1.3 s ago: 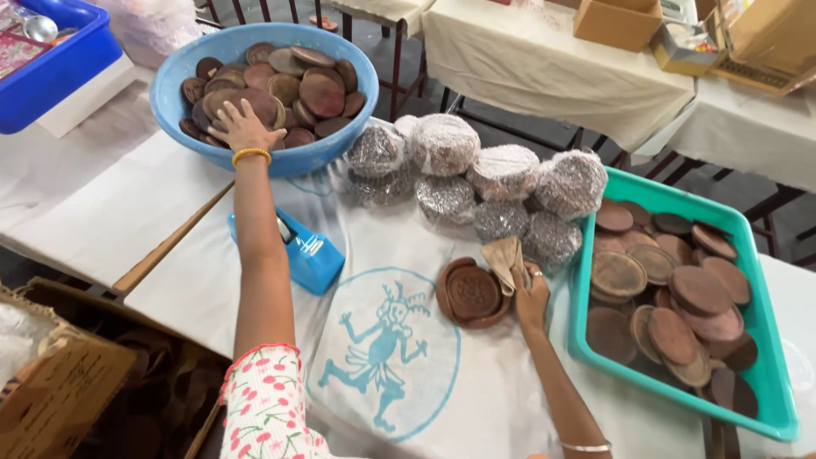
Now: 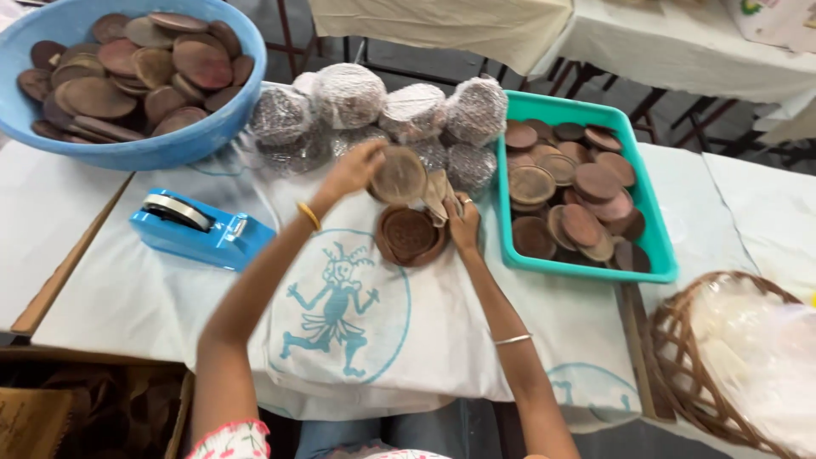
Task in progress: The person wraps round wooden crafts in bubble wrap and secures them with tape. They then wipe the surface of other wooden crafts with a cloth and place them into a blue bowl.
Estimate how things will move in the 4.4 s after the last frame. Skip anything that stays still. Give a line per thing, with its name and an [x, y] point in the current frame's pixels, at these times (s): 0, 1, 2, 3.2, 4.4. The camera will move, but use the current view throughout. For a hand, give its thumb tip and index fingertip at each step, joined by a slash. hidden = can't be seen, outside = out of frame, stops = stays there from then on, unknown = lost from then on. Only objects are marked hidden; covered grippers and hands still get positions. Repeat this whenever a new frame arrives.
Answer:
beige wiping cloth: [439, 195] [434, 187] [435, 189] [433, 193] [432, 151]
olive-brown engraved wooden disc: [398, 176] [412, 224] [412, 211] [313, 217] [313, 217]
dark brown engraved wooden disc: [409, 232] hidden [414, 225] [314, 237] [314, 237]
large reddish wooden disc: [411, 240] [411, 240] [411, 240] [407, 234] [421, 167]
left hand: [380, 156]/[382, 143] [421, 253]/[417, 200] [389, 248]/[413, 186] [381, 257]/[404, 225] [420, 148]/[453, 135]
right hand: [446, 199]/[448, 197] [448, 192]/[446, 190] [448, 195]/[445, 194] [449, 196]/[447, 195] [435, 159]/[453, 120]

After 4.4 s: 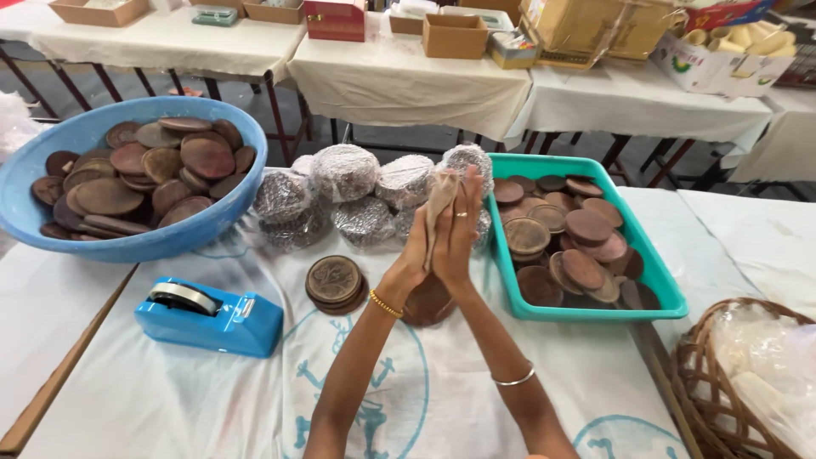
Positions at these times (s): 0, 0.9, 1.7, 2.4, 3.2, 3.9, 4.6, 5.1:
beige wiping cloth: [440, 204] [447, 222] [420, 215] [403, 240] [443, 224] [471, 224] [428, 227] [442, 220]
large reddish wooden disc: [430, 219] [438, 227] [415, 211] [411, 205] [431, 221] [438, 227] [421, 222] [434, 233]
left hand: [427, 203]/[454, 188] [431, 210]/[448, 202] [407, 203]/[426, 190] [391, 193]/[434, 198] [418, 199]/[450, 195] [429, 207]/[427, 201] [414, 207]/[434, 186] [424, 210]/[442, 197]
right hand: [444, 211]/[455, 175] [454, 208]/[454, 187] [431, 215]/[435, 191] [412, 229]/[410, 197] [443, 212]/[445, 183] [476, 210]/[466, 191] [431, 236]/[439, 194] [447, 217]/[457, 193]

